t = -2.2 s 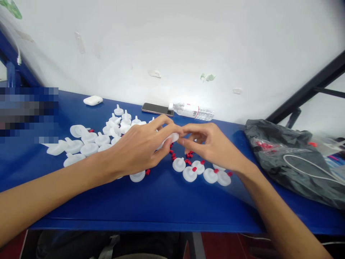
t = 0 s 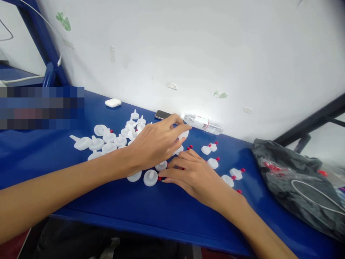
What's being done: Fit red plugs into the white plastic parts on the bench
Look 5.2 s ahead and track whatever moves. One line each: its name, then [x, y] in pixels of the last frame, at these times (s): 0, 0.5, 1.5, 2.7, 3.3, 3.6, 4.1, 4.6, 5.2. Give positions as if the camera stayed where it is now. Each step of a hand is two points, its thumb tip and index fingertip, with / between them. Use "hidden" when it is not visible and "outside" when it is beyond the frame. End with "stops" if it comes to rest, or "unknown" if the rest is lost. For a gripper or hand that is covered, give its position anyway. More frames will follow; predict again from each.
white plastic spouted cap: [183, 134] [183, 134] [191, 135] [193, 140] [193, 140] [192, 141] [190, 141] [188, 143] [188, 144]
left hand: [181, 135]/[188, 129] [185, 137]/[192, 129] [196, 137]/[200, 132] [197, 140]/[201, 137] [194, 140]/[198, 137] [195, 139]/[198, 137] [194, 140]/[199, 137] [186, 140]/[196, 142] [192, 144]/[198, 147]
right hand: [166, 177]/[161, 178] [181, 153]/[179, 154] [192, 139]/[188, 136] [190, 140]/[189, 138] [189, 141]/[189, 140] [188, 142]/[186, 140] [185, 147]/[184, 142] [186, 149]/[184, 150] [186, 149]/[185, 150]

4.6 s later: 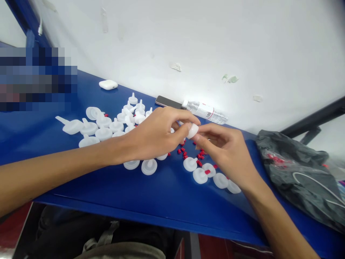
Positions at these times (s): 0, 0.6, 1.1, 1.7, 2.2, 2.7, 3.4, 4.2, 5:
white plastic spouted cap: [192, 130] [193, 130] [189, 127] [183, 128] [180, 128] [181, 128] [182, 132] [188, 129] [194, 134]
left hand: [191, 126]/[202, 129] [197, 130]/[204, 134] [198, 133]/[203, 129] [185, 127]/[200, 131] [179, 132]/[198, 138] [180, 132]/[198, 137] [180, 133]/[193, 142] [180, 137]/[202, 122] [188, 135]/[206, 127]
right hand: [190, 136]/[188, 137] [190, 136]/[188, 137] [193, 133]/[190, 134] [191, 134]/[189, 135] [189, 138]/[186, 138] [186, 142]/[182, 142] [184, 150]/[177, 153] [193, 137]/[189, 138] [199, 134]/[195, 136]

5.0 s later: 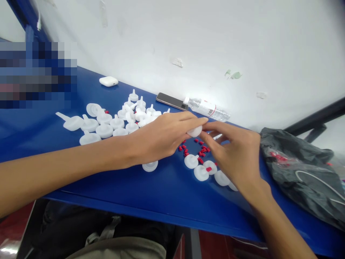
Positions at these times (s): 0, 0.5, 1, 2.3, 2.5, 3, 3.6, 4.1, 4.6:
white plastic spouted cap: [195, 131] [195, 134] [197, 131] [199, 127] [198, 127] [198, 129] [196, 132] [197, 136] [191, 125]
left hand: [189, 131]/[207, 123] [189, 136]/[203, 130] [190, 137]/[205, 127] [195, 131]/[207, 122] [194, 132]/[206, 122] [193, 134]/[205, 125] [193, 137]/[203, 128] [191, 142]/[199, 131] [190, 132]/[197, 122]
right hand: [201, 131]/[196, 133] [195, 134]/[193, 141] [197, 133]/[192, 137] [200, 133]/[195, 130] [200, 133]/[195, 131] [199, 134]/[195, 134] [198, 136]/[192, 139] [198, 139]/[193, 144] [201, 128]/[200, 124]

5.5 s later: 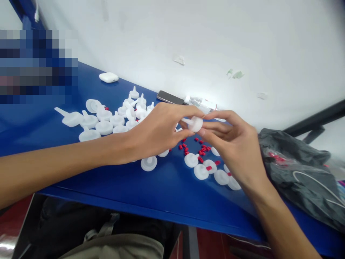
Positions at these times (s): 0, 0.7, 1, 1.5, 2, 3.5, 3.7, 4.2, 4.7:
white plastic spouted cap: [195, 124] [189, 121] [188, 119] [186, 119] [190, 119] [196, 132] [197, 133] [194, 125] [193, 125]
small red plug: hidden [199, 125] [198, 125] [197, 124] hidden hidden hidden hidden [208, 128]
left hand: [194, 128]/[208, 122] [188, 125]/[194, 122] [187, 122]/[189, 125] [185, 121]/[182, 126] [189, 120]/[195, 121] [197, 132]/[210, 134] [193, 132]/[208, 134] [195, 128]/[203, 124] [192, 128]/[193, 130]
right hand: [195, 129]/[204, 119] [202, 125]/[209, 123] [200, 128]/[207, 125] [200, 128]/[207, 125] [196, 129]/[202, 111] [187, 144]/[204, 125] [186, 144]/[206, 127] [194, 134]/[202, 115] [198, 129]/[207, 128]

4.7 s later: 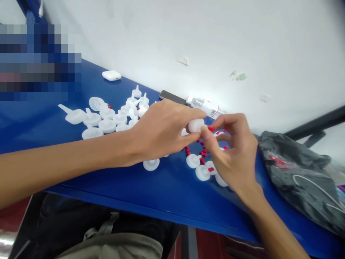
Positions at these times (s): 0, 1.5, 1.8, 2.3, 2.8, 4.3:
white plastic spouted cap: [196, 125] [194, 135] [193, 136] [192, 137] [192, 140] [190, 144]
small red plug: [211, 129] [205, 136] [205, 136] [204, 136] [203, 138] [201, 140]
left hand: [195, 129]/[196, 131] [190, 138]/[193, 133] [190, 139]/[193, 134] [190, 139]/[190, 136] [189, 141]/[186, 140] [187, 142]/[182, 140]
right hand: [202, 130]/[211, 129] [196, 137]/[202, 142] [197, 137]/[202, 143] [197, 139]/[202, 145] [195, 140]/[201, 146] [196, 142]/[201, 151]

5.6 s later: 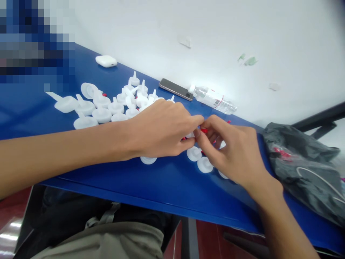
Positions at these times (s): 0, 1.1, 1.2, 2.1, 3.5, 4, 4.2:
white plastic spouted cap: [191, 135] [208, 122] [211, 125] [228, 119] hidden hidden hidden
small red plug: hidden hidden hidden [206, 134] [206, 134] [206, 131] [212, 118]
left hand: [189, 134]/[182, 132] [187, 110]/[184, 110] [184, 113]/[181, 113] [179, 115]/[178, 122] [198, 101]/[189, 111] [196, 103]/[203, 94] [192, 112]/[202, 98]
right hand: [198, 132]/[205, 141] [214, 116]/[230, 138] [219, 119]/[234, 136] [233, 116]/[236, 129] [213, 128]/[208, 130] [208, 130]/[205, 132] [214, 120]/[209, 118]

